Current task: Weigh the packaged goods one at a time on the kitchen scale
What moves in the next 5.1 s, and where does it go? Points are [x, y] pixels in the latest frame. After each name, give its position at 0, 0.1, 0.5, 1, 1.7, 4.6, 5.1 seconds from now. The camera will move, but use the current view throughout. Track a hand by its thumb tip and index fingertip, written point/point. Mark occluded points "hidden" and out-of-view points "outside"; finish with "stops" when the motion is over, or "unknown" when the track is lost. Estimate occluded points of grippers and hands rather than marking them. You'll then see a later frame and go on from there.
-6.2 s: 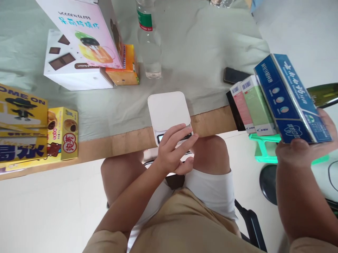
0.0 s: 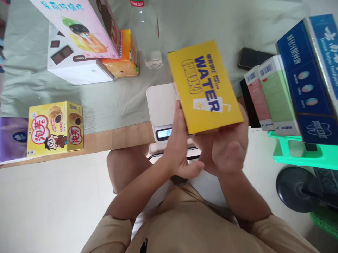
yellow WATER box: [205, 87] [222, 90] [239, 99] [238, 99] [245, 95] [242, 99] [242, 99]
yellow cream puff box: [55, 129] [55, 129] [55, 129] [55, 129] [55, 129] [46, 135] [64, 126]
right hand: [242, 144]/[235, 101] [248, 143]/[243, 103] [245, 134]/[255, 113] [236, 148]/[252, 136] [231, 147]/[241, 136] [58, 164]/[63, 145] [75, 152]/[79, 127]

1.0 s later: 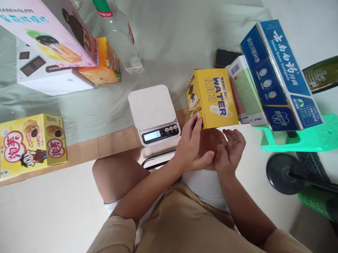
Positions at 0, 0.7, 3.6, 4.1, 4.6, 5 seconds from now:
yellow WATER box: [212, 98] [220, 93] [220, 97] stops
yellow cream puff box: [32, 145] [32, 145] [21, 153] [42, 141] [91, 119] [139, 110]
left hand: [213, 158]/[201, 118] [222, 153]/[214, 115] unknown
right hand: [218, 144]/[231, 131] [214, 144]/[222, 132] [37, 182]/[42, 161] [56, 166]/[60, 140] [136, 149]/[131, 123] [161, 136]/[164, 117]

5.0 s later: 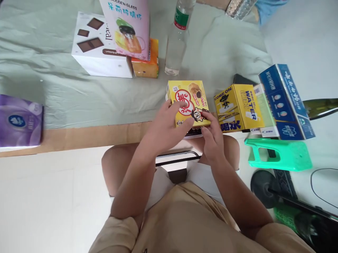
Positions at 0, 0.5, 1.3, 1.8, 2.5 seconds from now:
yellow cream puff box: [188, 103] [190, 103] [190, 103] [190, 103] [266, 104]
left hand: [189, 118]/[187, 106] [162, 92]/[162, 102] [158, 99]/[162, 101] unknown
right hand: [201, 128]/[201, 113] [223, 141]/[222, 127] [215, 142]/[214, 134] [201, 131]/[207, 114] [262, 139]/[289, 125]

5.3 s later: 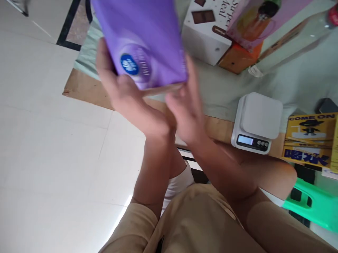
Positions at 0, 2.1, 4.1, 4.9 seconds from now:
purple tissue pack: [143, 44] outside stops
clear bottle with green label: [290, 46] [290, 46] [290, 46] outside
left hand: [142, 77]/[134, 39] [250, 105]/[247, 114] [254, 100]/[246, 109] [264, 73]/[265, 67]

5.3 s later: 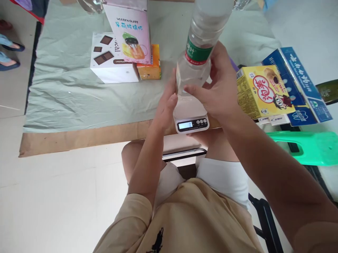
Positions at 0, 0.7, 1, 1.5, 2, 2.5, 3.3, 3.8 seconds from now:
clear bottle with green label: [198, 53] [202, 73] [202, 73] [202, 73] [202, 73] [200, 77] [238, 83] [234, 86]
left hand: [176, 90]/[184, 70] [177, 101]/[182, 87] [152, 96]/[157, 103] [163, 96]/[166, 108] [161, 94]/[167, 109] [162, 96]/[167, 108] [169, 98]/[171, 110] [168, 97]/[171, 109]
right hand: [179, 85]/[194, 41] [200, 103]/[216, 74] [216, 148]/[214, 143] [215, 146]/[212, 141] [253, 104]/[243, 88] [195, 69]/[203, 45] [239, 74]/[278, 60] [228, 83]/[255, 65]

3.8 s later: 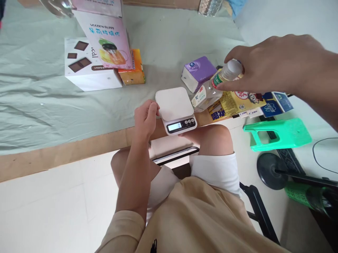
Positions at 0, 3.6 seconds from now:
clear bottle with green label: [214, 87] [221, 82]
right hand: [208, 86]/[229, 68] [209, 128]/[209, 113]

